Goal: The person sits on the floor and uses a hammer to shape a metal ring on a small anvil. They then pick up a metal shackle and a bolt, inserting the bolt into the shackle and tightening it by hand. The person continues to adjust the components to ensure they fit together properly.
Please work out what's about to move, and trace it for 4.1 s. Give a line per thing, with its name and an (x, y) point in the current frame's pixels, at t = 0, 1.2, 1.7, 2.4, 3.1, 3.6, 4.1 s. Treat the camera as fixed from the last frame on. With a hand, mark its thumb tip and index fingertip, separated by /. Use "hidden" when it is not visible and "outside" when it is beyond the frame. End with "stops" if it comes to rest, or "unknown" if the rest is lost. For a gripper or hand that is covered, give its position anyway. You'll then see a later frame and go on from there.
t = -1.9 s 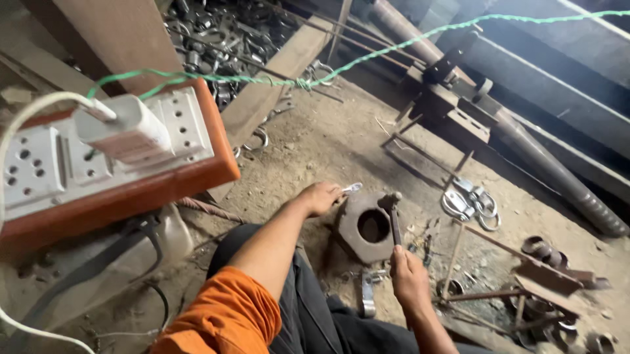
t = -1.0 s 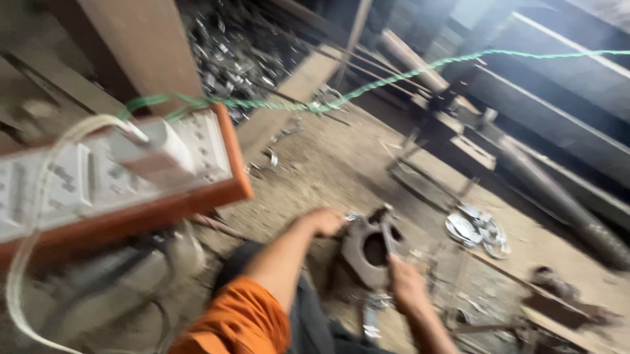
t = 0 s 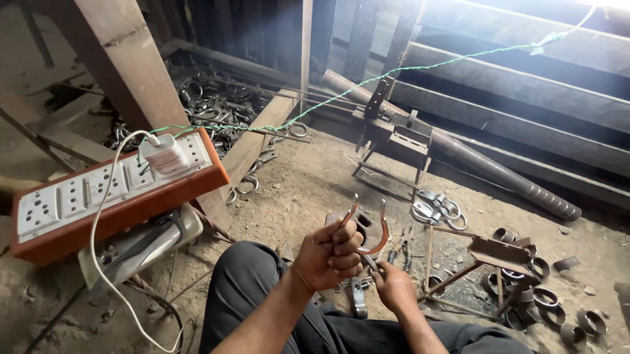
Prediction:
metal-handled hammer: (370, 263) (369, 217) (366, 224) (375, 263) (372, 251) (371, 248) (396, 191)
U-shaped steel shackle: (366, 232) (330, 221) (327, 210) (370, 232) (335, 204) (333, 209) (334, 214)
left hand: (339, 219)/(333, 241) (328, 229)/(327, 231) (327, 213)/(324, 221) (338, 217)/(334, 241) (333, 204)/(328, 217) (328, 206)/(327, 210) (333, 215)/(332, 222)
right hand: (372, 271)/(378, 263) (369, 233)/(363, 242) (373, 239)/(376, 238) (377, 272)/(382, 263) (369, 268)/(378, 260) (376, 262)/(378, 268) (405, 214)/(396, 219)

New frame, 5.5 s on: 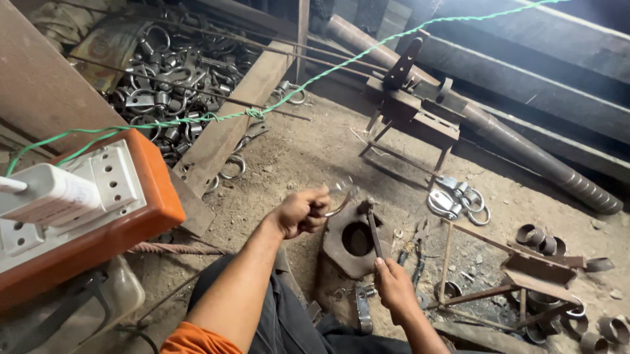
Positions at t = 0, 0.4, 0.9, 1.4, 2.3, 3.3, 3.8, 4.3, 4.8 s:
metal-handled hammer: (376, 241) (380, 234) (450, 228) (353, 227) (358, 219) (432, 180) (393, 241) (385, 275) (374, 257)
U-shaped steel shackle: (337, 202) (332, 210) (327, 210) (327, 211) (326, 208) (325, 208) (320, 173) (368, 294) outside
left hand: (322, 187)/(314, 205) (330, 213)/(325, 224) (329, 211)/(321, 224) (328, 216)/(330, 224) (324, 206)/(321, 217) (324, 206)/(319, 220) (313, 174)/(313, 192) (327, 274)/(311, 319) (343, 338)/outside
right hand: (380, 260)/(377, 276) (384, 253)/(379, 269) (419, 240)/(402, 248) (359, 241)/(364, 250) (366, 227)/(372, 246) (395, 213)/(385, 215) (404, 259)/(409, 258) (382, 289)/(393, 275) (422, 335)/(410, 301)

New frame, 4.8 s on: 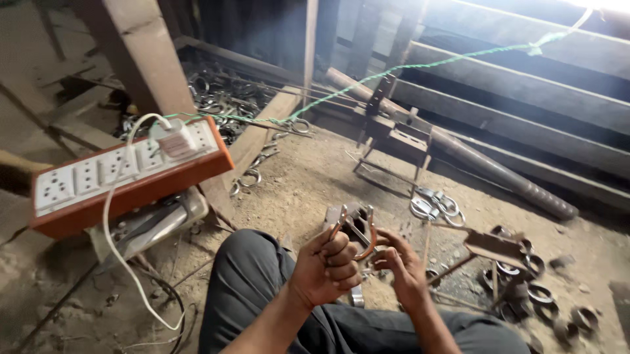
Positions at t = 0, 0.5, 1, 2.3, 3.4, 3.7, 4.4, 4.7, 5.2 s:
metal-handled hammer: (360, 236) (360, 236) (360, 236) (360, 236) (360, 236) (360, 236) (360, 236) (360, 236) (371, 248)
U-shaped steel shackle: (356, 238) (395, 249) (388, 250) (409, 245) (366, 240) (367, 248) (374, 249) (362, 241) (346, 219)
left hand: (331, 224)/(323, 253) (382, 260)/(387, 279) (379, 260)/(391, 272) (403, 259)/(388, 227) (362, 246)/(361, 234) (376, 264)/(366, 241) (377, 262)/(379, 253) (357, 242)/(366, 253) (339, 223)/(341, 224)
right hand: (388, 249)/(381, 232) (402, 267)/(394, 238) (377, 267)/(376, 243) (429, 263)/(398, 232) (383, 253)/(377, 246) (380, 254)/(375, 250) (380, 253)/(375, 251) (393, 247)/(385, 244) (375, 265)/(383, 255)

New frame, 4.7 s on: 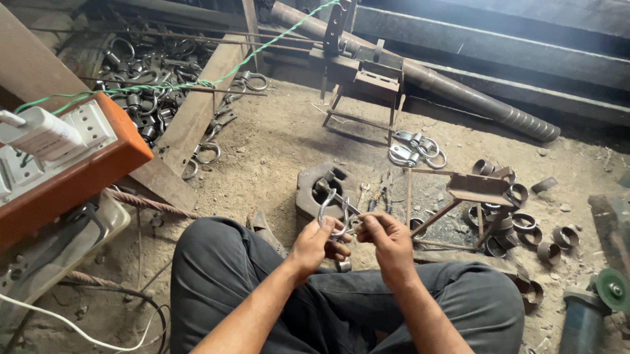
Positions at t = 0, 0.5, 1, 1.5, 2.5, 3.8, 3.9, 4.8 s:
metal-handled hammer: (345, 205) (350, 216) (396, 196) (378, 210) (350, 217) (333, 212) (334, 212) (341, 215)
U-shaped steel shackle: (335, 216) (315, 193) (313, 196) (307, 207) (315, 180) (292, 175) (293, 175) (306, 185)
left hand: (329, 218)/(342, 226) (308, 199)/(311, 199) (307, 202)/(302, 204) (303, 201)/(300, 204) (316, 187)/(319, 182) (284, 171)/(298, 169) (285, 172)/(298, 169) (291, 172)/(301, 172)
right hand: (368, 218)/(359, 216) (356, 233)/(364, 221) (401, 216)/(384, 239) (381, 226)/(375, 245) (364, 232)/(374, 219) (343, 232)/(350, 223) (344, 231)/(350, 222) (352, 231)/(358, 222)

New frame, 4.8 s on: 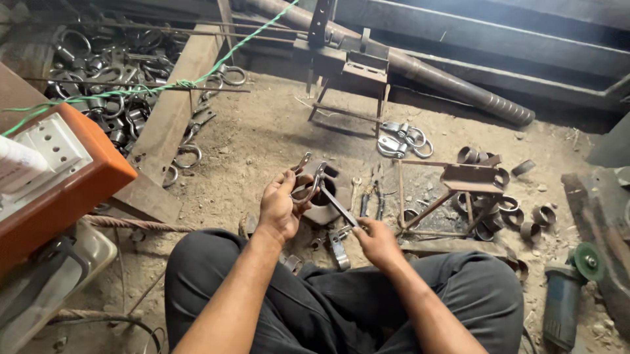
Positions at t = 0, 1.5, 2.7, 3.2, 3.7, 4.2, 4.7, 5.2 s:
metal-handled hammer: (344, 212) (375, 211) (375, 211) (375, 211) (375, 211) (375, 211) (372, 199) (373, 192)
U-shaped steel shackle: (306, 184) (321, 188) (305, 184) (325, 229) (345, 237) stops
flat steel strap with rolled eye: (339, 251) (339, 251) (335, 247) (382, 206) (350, 202) (327, 196) (325, 187) (316, 201)
left hand: (290, 172)/(299, 170) (303, 165)/(317, 177) (310, 184)/(316, 185) (336, 224)/(332, 204) (336, 202)/(339, 191) (325, 183)/(335, 187) (321, 192)/(326, 182) (313, 206)/(310, 201)
right hand: (353, 226)/(357, 217) (360, 248)/(362, 247) (337, 256)/(341, 246) (391, 199)/(389, 201) (360, 221)/(359, 221) (366, 224)/(372, 221) (374, 216)/(382, 208) (376, 200)/(381, 200)

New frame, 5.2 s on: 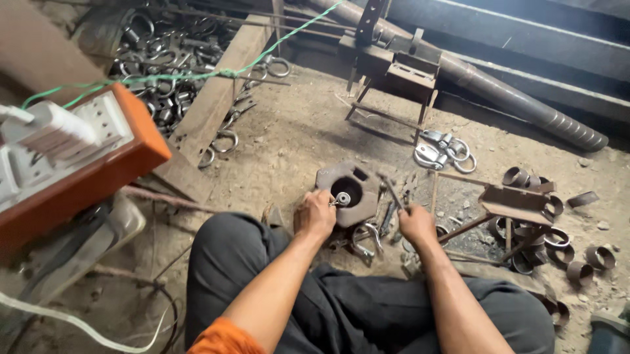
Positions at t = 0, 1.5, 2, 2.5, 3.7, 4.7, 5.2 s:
metal-handled hammer: (397, 200) (357, 245) (369, 257) (365, 258) (342, 249) (362, 256) (363, 258)
flat steel strap with rolled eye: (337, 201) (337, 200) (334, 191) (337, 204) (335, 208) (336, 190) (339, 188)
left hand: (333, 206)/(331, 199) (336, 210)/(327, 206) (326, 188)/(334, 198) (334, 200)/(336, 218) (331, 233)/(327, 231) (343, 198)/(338, 218) (348, 194)/(344, 214)
right hand: (399, 208)/(405, 209) (369, 227)/(368, 245) (363, 237)/(371, 248) (367, 234)/(369, 249) (361, 225)/(360, 248) (358, 250)/(365, 236) (358, 249)/(365, 236)

